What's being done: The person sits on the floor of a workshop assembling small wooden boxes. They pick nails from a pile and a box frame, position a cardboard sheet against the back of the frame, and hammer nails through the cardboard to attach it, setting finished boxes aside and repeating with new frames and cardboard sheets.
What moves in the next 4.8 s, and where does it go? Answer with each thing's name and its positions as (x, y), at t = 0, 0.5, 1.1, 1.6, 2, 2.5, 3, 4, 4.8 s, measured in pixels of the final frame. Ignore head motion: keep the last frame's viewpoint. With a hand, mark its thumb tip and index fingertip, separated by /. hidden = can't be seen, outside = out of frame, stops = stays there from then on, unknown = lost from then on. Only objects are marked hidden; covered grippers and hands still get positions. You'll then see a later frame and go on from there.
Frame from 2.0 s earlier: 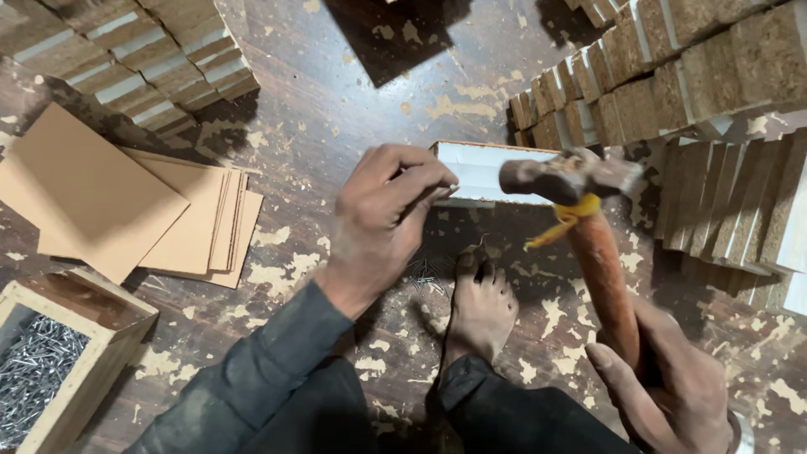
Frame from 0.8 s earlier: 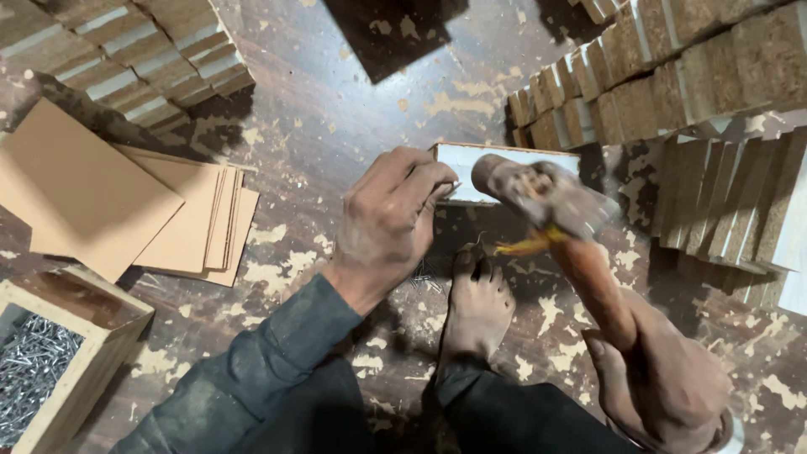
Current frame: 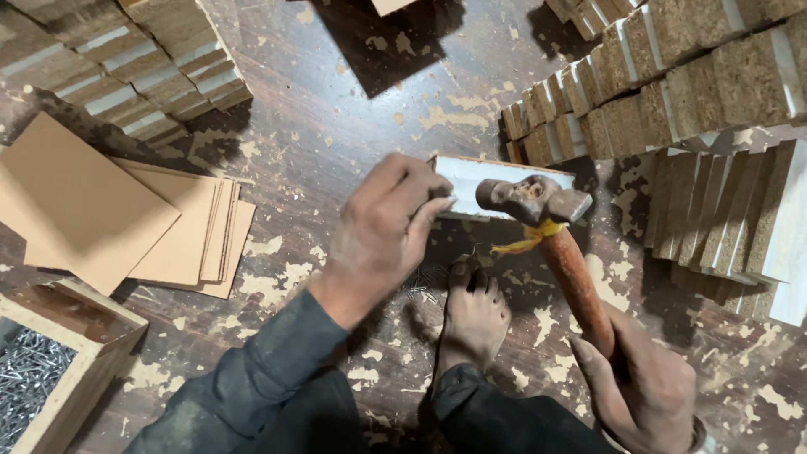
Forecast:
hammer with wooden handle: (562, 259) (557, 252) (537, 247) (497, 272) (501, 273) (574, 286) (538, 331) (387, 248) (387, 248)
three-sided wooden box frame: (497, 189) (500, 190) (512, 180) (455, 217) (458, 215) (472, 212) (411, 229) (163, 196) (237, 107)
left hand: (452, 202)/(449, 186) (434, 214)/(448, 145) (448, 211)/(460, 142) (387, 251)/(395, 187) (390, 252)/(387, 176) (413, 251)/(412, 180) (345, 265)/(333, 199) (247, 257)/(265, 212) (182, 258)/(204, 239)
right hand: (586, 347)/(602, 312) (574, 339)/(590, 299) (570, 328)/(571, 319) (526, 371)/(532, 351) (534, 377)/(540, 357) (585, 372)/(590, 312) (499, 390)/(508, 395) (282, 275)/(291, 204) (198, 172)/(256, 142)

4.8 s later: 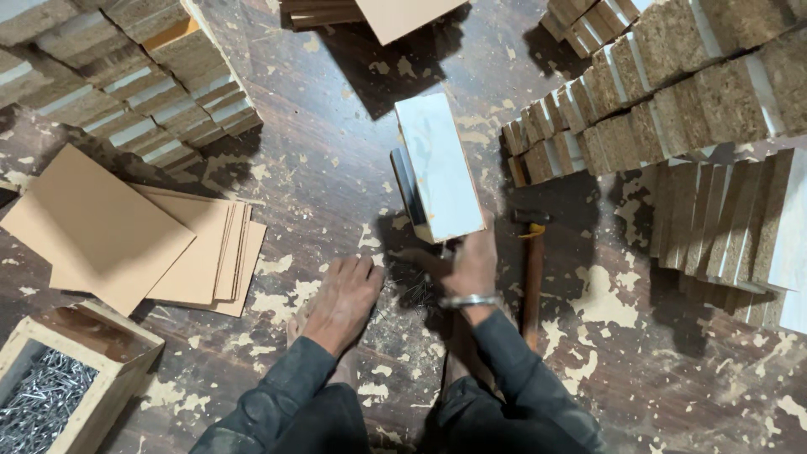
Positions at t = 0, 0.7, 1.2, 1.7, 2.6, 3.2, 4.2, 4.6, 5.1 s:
hammer with wooden handle: (533, 271) (523, 298) (506, 323) (505, 323) (601, 289) (673, 320) (648, 300) (650, 311) (749, 362)
three-sided wooden box frame: (436, 168) (420, 192) (420, 192) (364, 147) (461, 163) (474, 172) (519, 173) (524, 177) (528, 179)
small steel nail: hidden (368, 327) (249, 331) (325, 252) (522, 253) (540, 269) (583, 268) (588, 273) (593, 278)
left hand: (364, 289)/(379, 272) (359, 324)/(368, 317) (246, 342)/(261, 311) (330, 248)/(329, 239) (512, 254)/(505, 248) (526, 268)/(517, 257) (571, 268)/(563, 262) (562, 273)/(569, 262) (579, 277)/(573, 270)
right hand: (420, 222)/(455, 196) (504, 356)/(525, 343) (493, 438)/(486, 406) (530, 453)/(545, 413) (661, 390)/(666, 385) (685, 410)/(687, 392) (682, 401)/(685, 397) (695, 421)/(710, 404) (746, 441)/(747, 412)

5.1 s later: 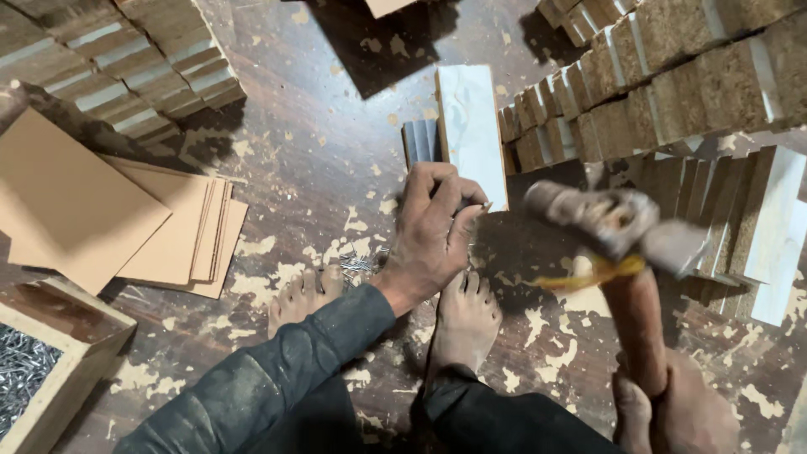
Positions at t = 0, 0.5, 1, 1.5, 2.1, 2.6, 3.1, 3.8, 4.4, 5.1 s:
hammer with wooden handle: (628, 290) (593, 247) (584, 231) (572, 204) (554, 187) (639, 176) (718, 245) (652, 173) (622, 242) (542, 248)
three-sided wooden box frame: (467, 141) (461, 125) (461, 100) (454, 79) (456, 66) (463, 64) (467, 63) (469, 69) (479, 89) (475, 92)
small steel nail: (487, 206) (483, 189) (474, 155) (474, 155) hidden hidden hidden hidden hidden hidden
left hand: (478, 208)/(474, 202) (478, 192)/(470, 186) (467, 196)/(471, 135) (458, 165)/(472, 118) (460, 155)/(472, 105) (473, 151)/(477, 101) (475, 156)/(477, 102) (484, 159)/(474, 75) (489, 178)/(482, 99) (479, 204)/(473, 107)
right hand: (621, 361)/(626, 338) (597, 351)/(590, 354) (589, 329)/(582, 326) (593, 304)/(602, 285) (579, 277)/(598, 271) (631, 273)/(634, 272) (663, 295)/(656, 284) (650, 264)/(645, 225) (612, 289)/(614, 259) (526, 293)/(541, 285)

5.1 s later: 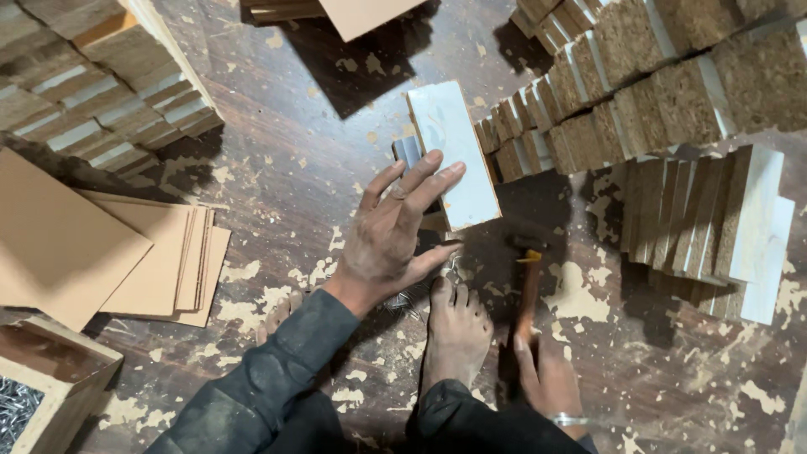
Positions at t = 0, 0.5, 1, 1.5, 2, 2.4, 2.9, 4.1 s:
hammer with wooden handle: (528, 288) (547, 272) stops
three-sided wooden box frame: (450, 155) (443, 134) (424, 169) (410, 159) (385, 147) (390, 152) (387, 144) (327, 80)
left hand: (462, 258)/(447, 177) (380, 218)/(349, 159) (393, 258)/(367, 207) (388, 234)/(365, 210) (374, 210)/(348, 194) (372, 215)/(351, 198) (367, 213)/(347, 197) (376, 134)/(352, 114)
right hand: (517, 330)/(531, 319) (414, 201)/(462, 169) (466, 212)/(447, 213) (450, 232)/(440, 233) (454, 249)/(443, 244) (458, 251)/(446, 246) (464, 251)/(449, 243) (449, 262)/(447, 244)

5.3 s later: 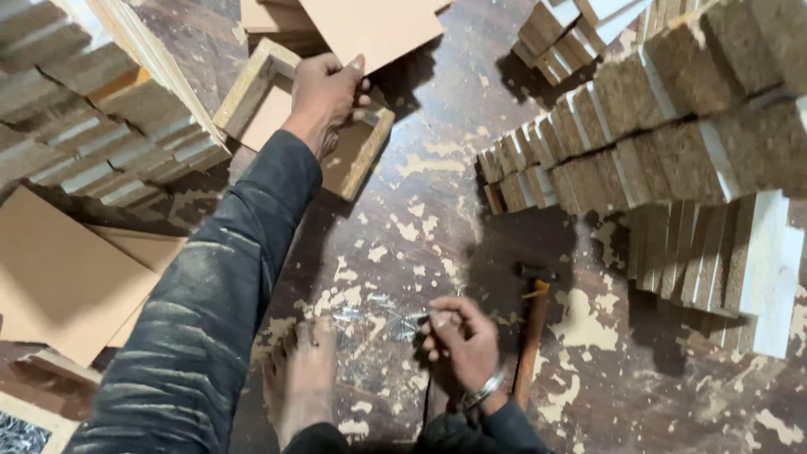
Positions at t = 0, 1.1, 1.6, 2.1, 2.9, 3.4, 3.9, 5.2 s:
three-sided wooden box frame: (300, 124) (300, 124) (300, 124) (317, 121) (341, 179) (342, 113) (348, 108) (343, 92)
tan cardboard sheet: (371, 23) (375, 214) (467, 229) (468, 267) (475, 274) (471, 283) (466, 287) (443, 263)
small white laminated wood piece: hidden hidden (501, 283) (475, 313) (485, 319) (476, 329) (469, 328) (446, 288)
left hand: (373, 41)/(368, 70) (337, 289)/(351, 275) (380, 266)/(385, 256) (385, 193)/(350, 150) (374, 241)/(364, 229) (401, 183)/(368, 148) (392, 159)/(349, 113) (375, 201)/(364, 187)
right hand: (438, 305)/(432, 295) (681, 267)/(703, 255) (518, 299)/(506, 280) (499, 311)/(490, 302) (508, 318)/(495, 308) (503, 325)/(491, 316) (495, 324)/(484, 317) (466, 277)/(454, 273)

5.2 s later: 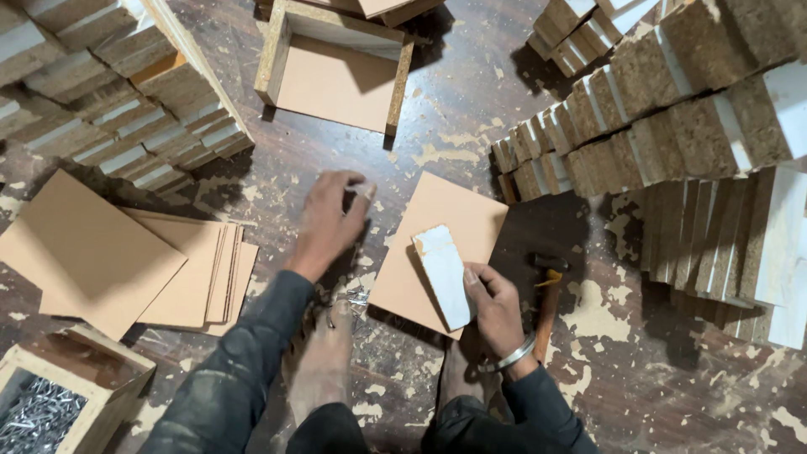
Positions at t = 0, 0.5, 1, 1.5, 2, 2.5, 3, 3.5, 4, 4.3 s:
tan cardboard sheet: (439, 250) (437, 239) (423, 215) (416, 168) (371, 167) (394, 166) (403, 162) (405, 157) (413, 153) (411, 156)
small white laminated wood piece: (444, 277) (443, 264) (460, 244) (440, 259) (421, 274) (408, 244) (409, 235) stops
left hand: (372, 188)/(362, 174) (381, 234)/(382, 223) (386, 244)/(387, 224) (381, 218)/(374, 175) (340, 214)/(345, 196) (356, 209)/(359, 189) (370, 195)/(370, 182) (364, 227)/(355, 197) (372, 218)/(359, 213) (373, 222)/(351, 224)
right hand: (464, 266)/(452, 263) (459, 248)/(445, 241) (483, 231)/(472, 224) (421, 250)/(440, 211) (422, 294)/(437, 227) (428, 235)/(430, 209) (419, 232)/(434, 190) (440, 225)/(453, 210) (441, 218)/(449, 212) (444, 222)/(454, 224)

